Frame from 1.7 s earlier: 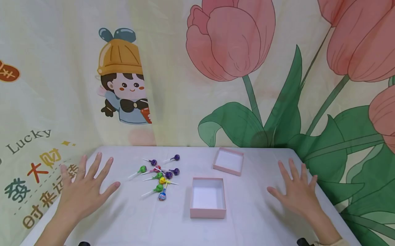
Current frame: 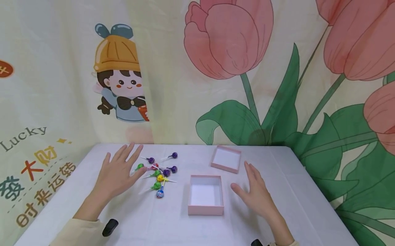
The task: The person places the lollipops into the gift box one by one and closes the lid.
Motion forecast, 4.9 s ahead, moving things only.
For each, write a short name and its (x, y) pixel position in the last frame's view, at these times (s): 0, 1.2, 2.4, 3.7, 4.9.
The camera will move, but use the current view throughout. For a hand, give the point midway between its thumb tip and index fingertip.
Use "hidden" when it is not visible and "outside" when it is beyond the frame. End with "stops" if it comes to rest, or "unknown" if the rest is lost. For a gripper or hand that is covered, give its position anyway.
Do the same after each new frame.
left hand: (136, 157) (155, 150) (164, 149) (166, 154) (170, 155)
right hand: (227, 171) (210, 185) (209, 187) stops

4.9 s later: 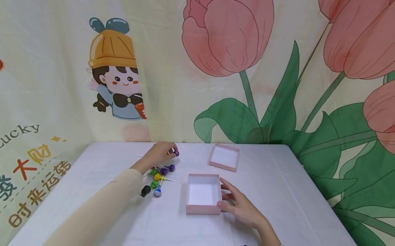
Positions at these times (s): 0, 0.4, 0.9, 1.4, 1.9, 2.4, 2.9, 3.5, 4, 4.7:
purple lollipop: (176, 153) (184, 156) (194, 163) (206, 172) (211, 176) (212, 179) (213, 181) (213, 184) stops
left hand: (168, 153) (176, 157) (185, 164) (197, 172) (201, 175) (202, 178) (203, 180) (203, 182) (204, 183) (200, 177)

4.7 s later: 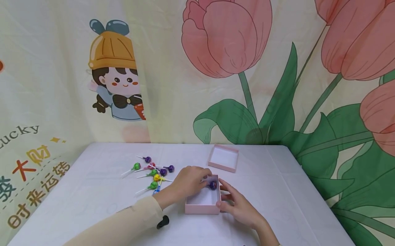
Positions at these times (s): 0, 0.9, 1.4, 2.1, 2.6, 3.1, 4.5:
purple lollipop: (170, 169) (170, 169) (170, 169) (170, 169) (171, 168) (173, 164) (195, 169)
left hand: (200, 178) (165, 157) (163, 160) (164, 166) (163, 168) (166, 164) (186, 170)

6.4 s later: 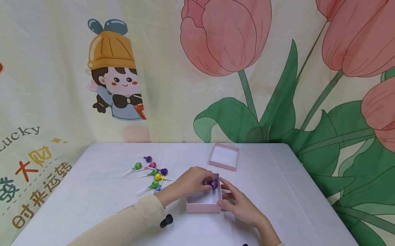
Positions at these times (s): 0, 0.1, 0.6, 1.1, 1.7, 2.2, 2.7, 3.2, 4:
purple lollipop: (211, 184) (212, 184) (214, 187) (215, 189) stops
left hand: (203, 184) (203, 185) (205, 187) (206, 188) (206, 189) (205, 185) (193, 170) (173, 154) (147, 154)

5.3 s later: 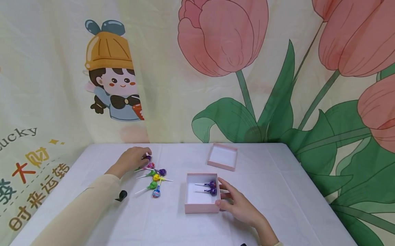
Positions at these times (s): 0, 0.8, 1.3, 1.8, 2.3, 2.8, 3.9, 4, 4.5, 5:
purple lollipop: (148, 157) (155, 153) (168, 154) (181, 159) (194, 170) (202, 179) (213, 191) stops
left hand: (142, 158) (149, 154) (161, 155) (173, 160) (185, 170) (193, 179) (203, 190) stops

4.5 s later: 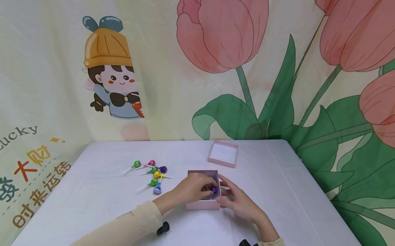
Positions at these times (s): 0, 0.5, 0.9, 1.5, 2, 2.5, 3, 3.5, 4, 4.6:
left hand: (205, 189) (205, 189) (205, 190) (204, 192) (204, 192) (202, 189) (188, 168) (161, 154) (138, 153) (132, 160)

